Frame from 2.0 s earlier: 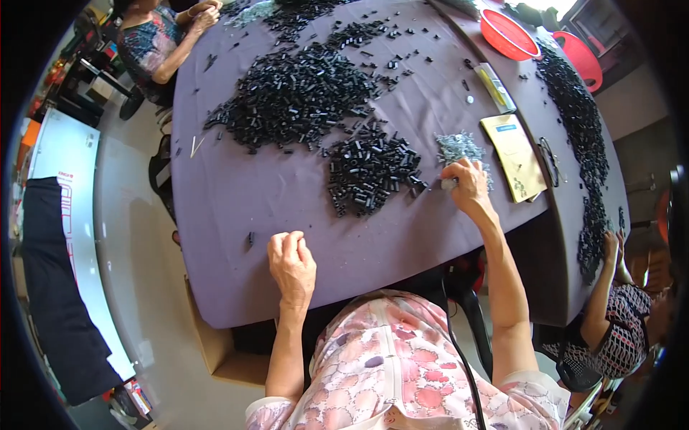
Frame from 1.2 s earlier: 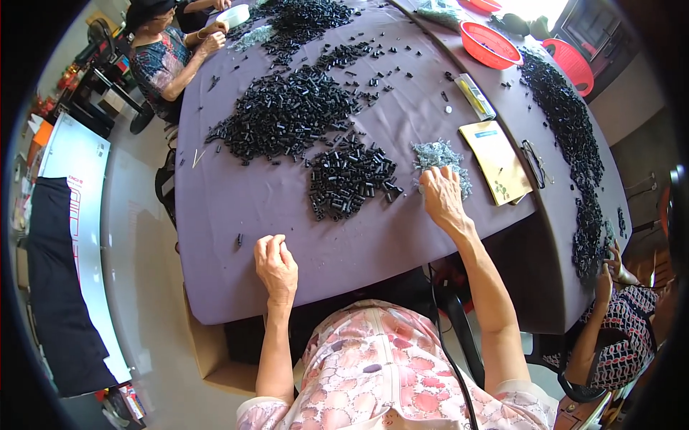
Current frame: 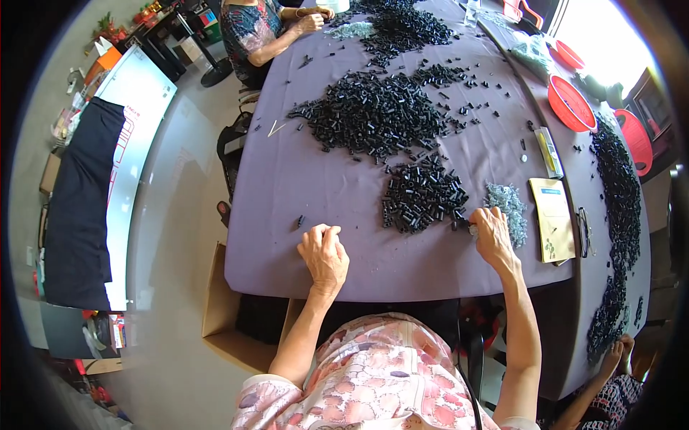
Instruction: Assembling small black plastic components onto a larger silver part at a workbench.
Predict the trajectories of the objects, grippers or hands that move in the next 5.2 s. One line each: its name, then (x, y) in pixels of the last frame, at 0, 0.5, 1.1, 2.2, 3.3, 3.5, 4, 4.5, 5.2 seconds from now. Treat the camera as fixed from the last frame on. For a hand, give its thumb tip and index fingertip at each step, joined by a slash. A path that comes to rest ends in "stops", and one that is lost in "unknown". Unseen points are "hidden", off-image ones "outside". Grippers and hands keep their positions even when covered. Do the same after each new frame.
small black plastic sleeve: hidden hidden hidden hidden (446, 248) (447, 255) (432, 258) (429, 261) (412, 253)
left hand: (337, 241)/(339, 230) (380, 248)/(384, 239) (447, 254)/(449, 249) (453, 231)/(444, 227) (442, 252)/(444, 247) (445, 261)/(448, 255) (429, 251)/(433, 248) (425, 252)/(428, 251) (404, 246)/(408, 245)
right hand: (480, 228)/(474, 221) (482, 230)/(477, 217) (479, 242)/(478, 234) (474, 259)/(475, 246) (458, 261)/(461, 248) (452, 265)/(454, 254) (444, 272)/(447, 258) (436, 271)/(439, 259) (427, 257)/(430, 243)

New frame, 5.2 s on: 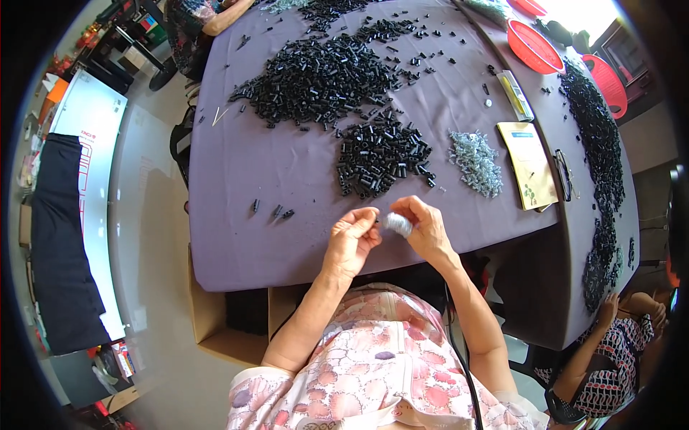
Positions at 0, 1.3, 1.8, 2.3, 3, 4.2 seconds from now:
small black plastic sleeve: (378, 219) (378, 216) (379, 218) (381, 218) (382, 217) (388, 228)
left hand: (368, 213)/(372, 211) (365, 211)/(367, 209) (369, 215)/(371, 211) (371, 217)/(371, 205) (372, 216)/(371, 204) (381, 225)/(377, 209)
right hand: (396, 221)/(396, 206) (386, 232)/(386, 218) (387, 235)/(387, 221) (386, 233)/(388, 222) (397, 232)/(390, 222) (378, 243)/(380, 219)

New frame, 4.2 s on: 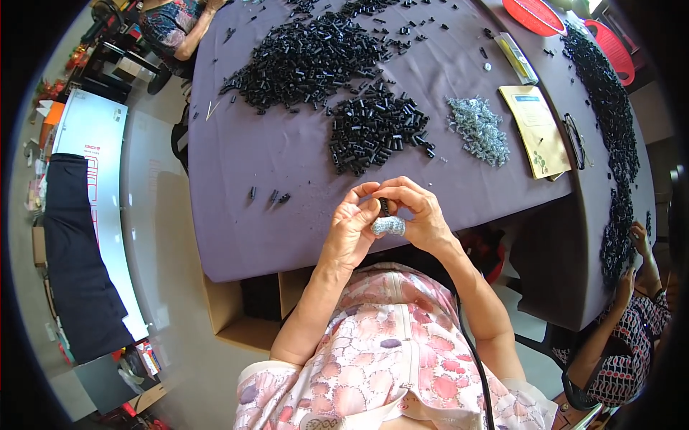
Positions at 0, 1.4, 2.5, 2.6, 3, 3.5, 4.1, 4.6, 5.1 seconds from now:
small black plastic sleeve: (383, 205) (287, 222) (280, 218) stops
small black plastic sleeve: hidden hidden hidden hidden (422, 146) (410, 179) (403, 184) (403, 193) (406, 212)
left hand: (378, 202)/(373, 185) (301, 219)/(292, 217) (413, 165)/(425, 157) (420, 161)/(431, 154) (420, 164)/(427, 156) (406, 173)/(409, 168) (405, 190)/(402, 175) (401, 198)/(404, 179) (402, 214)/(408, 189)
right hand: (376, 221)/(375, 196) (455, 166)/(454, 160) (453, 181)/(452, 166) (453, 180)/(453, 165) (453, 178)/(452, 164) (425, 197)/(424, 186) (417, 207)/(413, 191) (426, 207)/(414, 190) (416, 216)/(410, 205)

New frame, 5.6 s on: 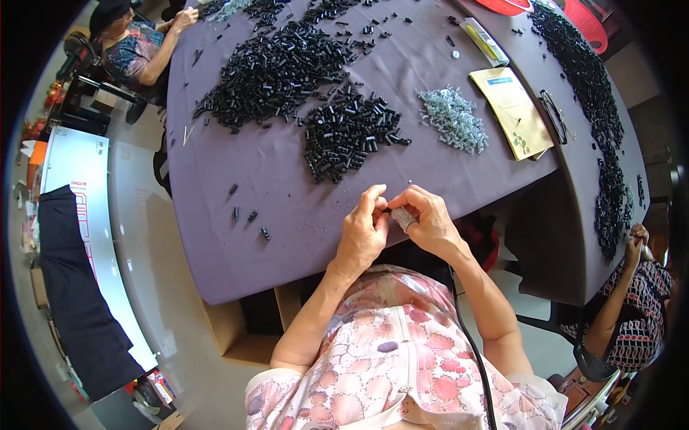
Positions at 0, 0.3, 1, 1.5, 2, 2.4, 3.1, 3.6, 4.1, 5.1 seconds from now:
small black plastic sleeve: (386, 211) (391, 214) (387, 203) (373, 207) (383, 190) (386, 193) (386, 195) (369, 205) (346, 205) (363, 199)
left hand: (383, 214)/(382, 187) (385, 218)/(393, 194) (384, 205)/(384, 193) (368, 198)/(366, 192) (377, 185)/(380, 180) (378, 190)/(381, 183) (376, 190)/(378, 185) (359, 201)/(361, 195) (338, 205)/(339, 198) (353, 200)/(353, 191)
right hand: (402, 217)/(396, 206) (406, 218)/(399, 209) (392, 210)/(395, 205) (388, 212)/(381, 201) (432, 157)/(424, 146) (413, 166)/(404, 154) (407, 162)/(390, 145) (374, 178)/(360, 167) (369, 181)/(348, 171) (386, 203)/(378, 195)

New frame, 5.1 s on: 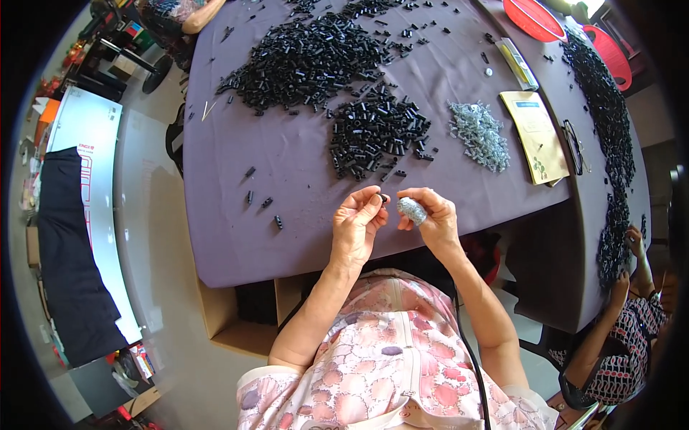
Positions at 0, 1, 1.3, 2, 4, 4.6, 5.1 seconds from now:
small black plastic sleeve: (383, 199) (393, 206) (395, 207) (398, 207) (400, 213) hidden hidden
left hand: (373, 198)/(374, 189) (384, 203)/(384, 191) (385, 202)/(385, 192) (386, 200)/(387, 191) (392, 209)/(380, 196) (296, 223)/(292, 219) (282, 207)/(261, 199)
right hand: (406, 206)/(399, 197) (407, 217)/(405, 206) (413, 223)/(403, 214) (406, 220)/(403, 212) (388, 227)/(394, 207) (416, 185)/(409, 171) (421, 188)/(408, 170)

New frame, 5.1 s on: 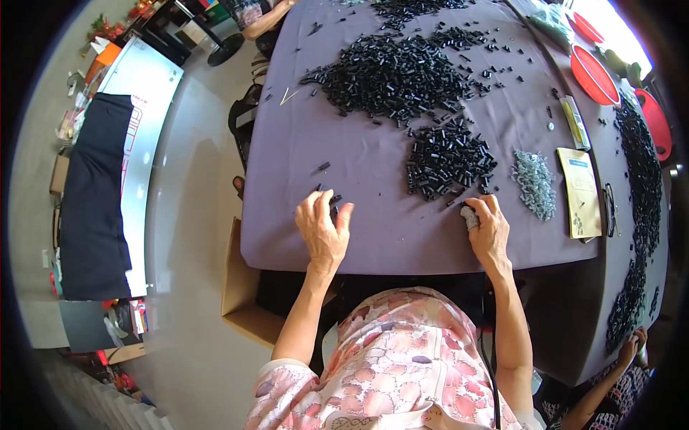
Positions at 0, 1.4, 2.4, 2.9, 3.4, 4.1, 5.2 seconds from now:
small black plastic sleeve: hidden hidden (466, 214) (456, 222) stops
left hand: (351, 205)/(333, 192) (343, 201)/(341, 188) (464, 218)/(468, 212) (457, 226)/(456, 217) (451, 220)/(454, 211) (449, 221)/(453, 216) (451, 218)/(452, 217)
right hand: (479, 221)/(472, 202) (450, 213)/(451, 208) (518, 211)/(517, 201) (517, 183)/(517, 178) (474, 238)/(477, 227) (471, 237)/(476, 231) (463, 242)/(469, 228)

